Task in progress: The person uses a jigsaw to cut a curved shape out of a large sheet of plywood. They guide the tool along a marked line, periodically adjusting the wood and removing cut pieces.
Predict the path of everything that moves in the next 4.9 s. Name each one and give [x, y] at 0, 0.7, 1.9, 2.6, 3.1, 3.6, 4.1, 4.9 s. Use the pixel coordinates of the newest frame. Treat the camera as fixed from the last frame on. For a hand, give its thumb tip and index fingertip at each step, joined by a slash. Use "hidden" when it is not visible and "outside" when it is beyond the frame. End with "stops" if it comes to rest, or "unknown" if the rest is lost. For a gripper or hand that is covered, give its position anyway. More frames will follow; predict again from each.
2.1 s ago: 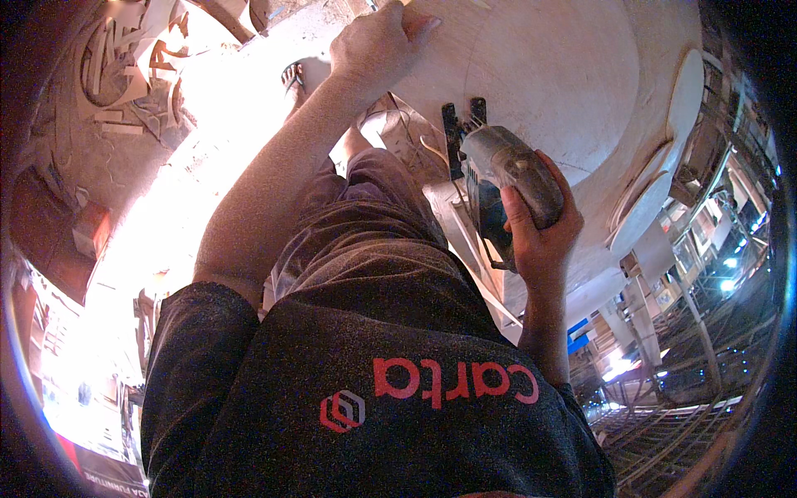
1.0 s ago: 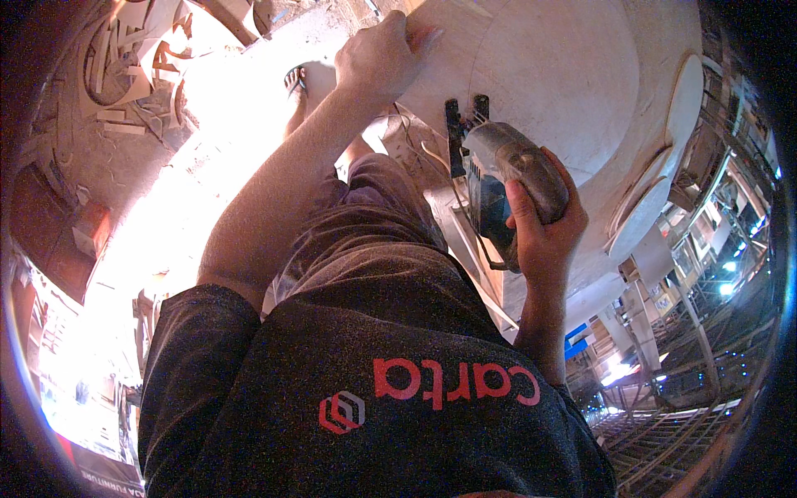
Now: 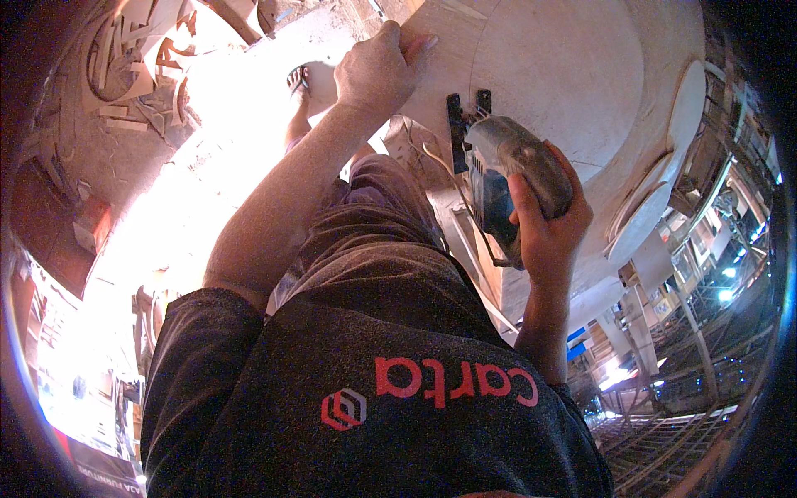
gray and blue jigsaw: [512, 171] [508, 177] [509, 173] [512, 167] [511, 163] [513, 160] [511, 156] [509, 148]
large plywood sheet with marked circle: [542, 72] [529, 60] [530, 59] [531, 52] [530, 51] [532, 46] [532, 44] [531, 37]
left hand: [436, 42]/[395, 47] [412, 69]/[385, 75] [417, 66]/[392, 63] [420, 65]/[392, 62] [423, 65]/[391, 62] [423, 65]/[396, 61] stops
right hand: [516, 176]/[542, 146] [510, 192]/[533, 149] [512, 184]/[536, 148] [515, 177]/[536, 139] [514, 174]/[537, 135] [515, 167]/[538, 133] [516, 161]/[537, 127] [512, 153]/[536, 120]

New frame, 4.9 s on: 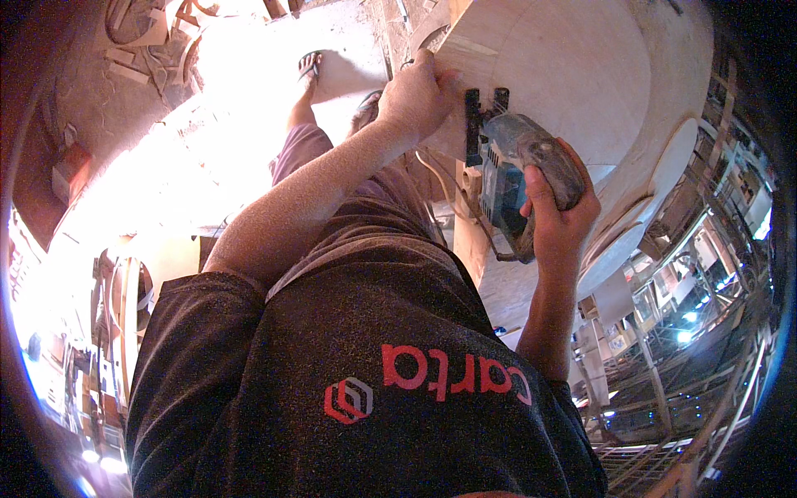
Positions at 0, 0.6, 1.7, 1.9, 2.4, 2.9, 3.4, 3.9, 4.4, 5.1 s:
gray and blue jigsaw: [522, 167] [523, 163] [508, 170] [512, 179] [523, 181] stops
large plywood sheet with marked circle: [557, 75] [556, 72] [530, 65] [531, 74] [534, 65] [537, 83] [541, 75] [542, 82] stops
left hand: [454, 78]/[427, 70] [455, 79]/[428, 74] [429, 107]/[407, 103] [434, 114]/[416, 113] [433, 133]/[431, 124] [444, 52]/[422, 53] [447, 63]/[443, 50] [449, 75]/[439, 59] [455, 76]/[441, 61] [457, 79]/[444, 63]
right hand: [527, 171]/[549, 147] [530, 165]/[555, 141] [509, 178]/[532, 143] [512, 190]/[536, 151] [519, 201]/[544, 161] [524, 206]/[546, 164] [525, 189]/[546, 155] [526, 197]/[548, 163] [527, 193]/[551, 163] [529, 191]/[552, 162]

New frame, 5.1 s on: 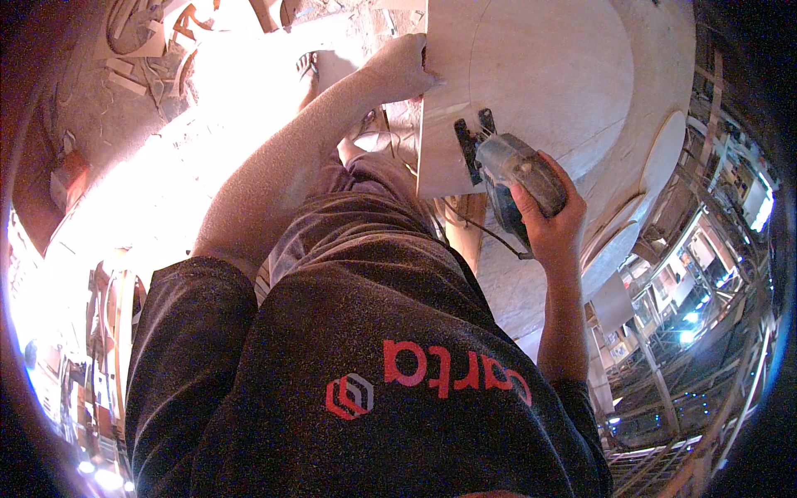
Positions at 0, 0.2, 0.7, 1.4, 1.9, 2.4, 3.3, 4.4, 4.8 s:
gray and blue jigsaw: [513, 178] [514, 177] [514, 172] [514, 168] [513, 165] [513, 163] [513, 153] [515, 151] [517, 145]
large plywood sheet with marked circle: [528, 78] [528, 77] [529, 74] [531, 69] [530, 68] [531, 72] [533, 66] stops
right hand: [515, 185]/[537, 155] [516, 185]/[536, 155] [515, 180]/[536, 151] [515, 176]/[535, 148] [515, 173]/[536, 148] [516, 167]/[539, 141] [515, 159]/[538, 135] [518, 152]/[540, 132] [524, 144]/[544, 124]

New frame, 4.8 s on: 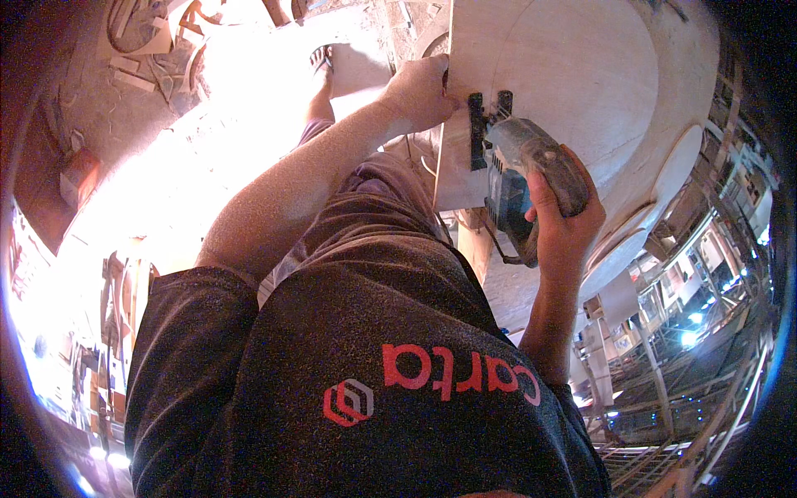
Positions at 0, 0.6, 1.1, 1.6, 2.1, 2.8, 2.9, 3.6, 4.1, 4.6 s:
gray and blue jigsaw: [528, 169] [526, 160] [526, 158] [528, 155] [518, 152] [510, 185] [512, 194] stops
large plywood sheet with marked circle: [553, 80] [552, 76] [549, 79] [550, 84] [545, 66] [531, 84] [529, 90] [536, 90] stops
left hand: [458, 100]/[449, 79] [462, 95]/[447, 79] [462, 93]/[447, 81] [461, 100]/[447, 87] [447, 21]/[420, 24] [430, 23]/[435, 36] [427, 41]/[433, 51] [437, 23]/[432, 26] [441, 27]/[430, 30] [442, 26]/[429, 32]
right hand: [535, 172]/[557, 148] [534, 158]/[556, 140] [533, 159]/[557, 141] [534, 156]/[558, 137] [519, 148]/[541, 130] [509, 192]/[532, 159] [511, 205]/[533, 172] [518, 206]/[540, 171] stops

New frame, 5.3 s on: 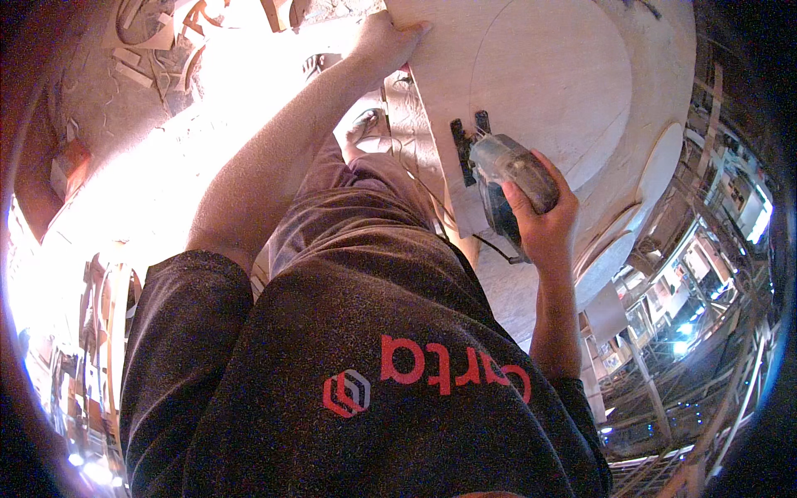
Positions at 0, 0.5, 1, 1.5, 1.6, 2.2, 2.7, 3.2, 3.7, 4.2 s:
gray and blue jigsaw: [507, 178] [507, 177] [507, 174] [507, 169] [507, 169] [508, 164] [508, 160] [508, 157] [508, 151] [508, 144]
right hand: [507, 184]/[529, 154] [509, 181]/[531, 152] [509, 178]/[531, 152] [510, 172]/[532, 148] [510, 171]/[532, 147] [510, 165]/[533, 142] [511, 159]/[533, 138] [518, 156]/[541, 135] [516, 150]/[541, 130] [520, 143]/[543, 123]

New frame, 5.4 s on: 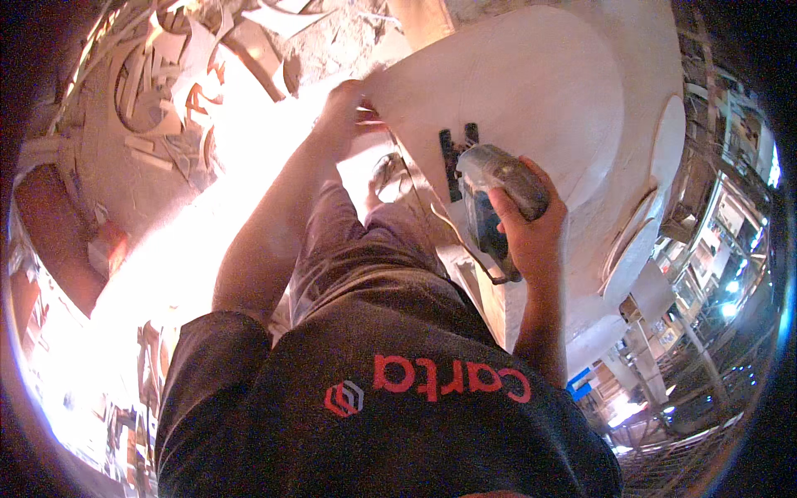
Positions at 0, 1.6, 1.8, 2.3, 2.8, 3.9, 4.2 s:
gray and blue jigsaw: [493, 193] [503, 235] [503, 240] [500, 231] [499, 227] [498, 220] [497, 217]
large plywood sheet with marked circle: [508, 110] [512, 133] [514, 137] [511, 130] stops
left hand: [372, 66]/[376, 83] [433, 157]/[409, 135] [434, 162]/[409, 140] [433, 158]/[408, 142] [432, 163]/[409, 144] [436, 169]/[409, 148] [434, 169]/[411, 150]
right hand: [492, 191]/[513, 165] [502, 241]/[520, 208] [502, 246]/[520, 212] [500, 237]/[518, 203] [499, 233]/[519, 200] [503, 220]/[522, 189] [497, 218]/[518, 189]

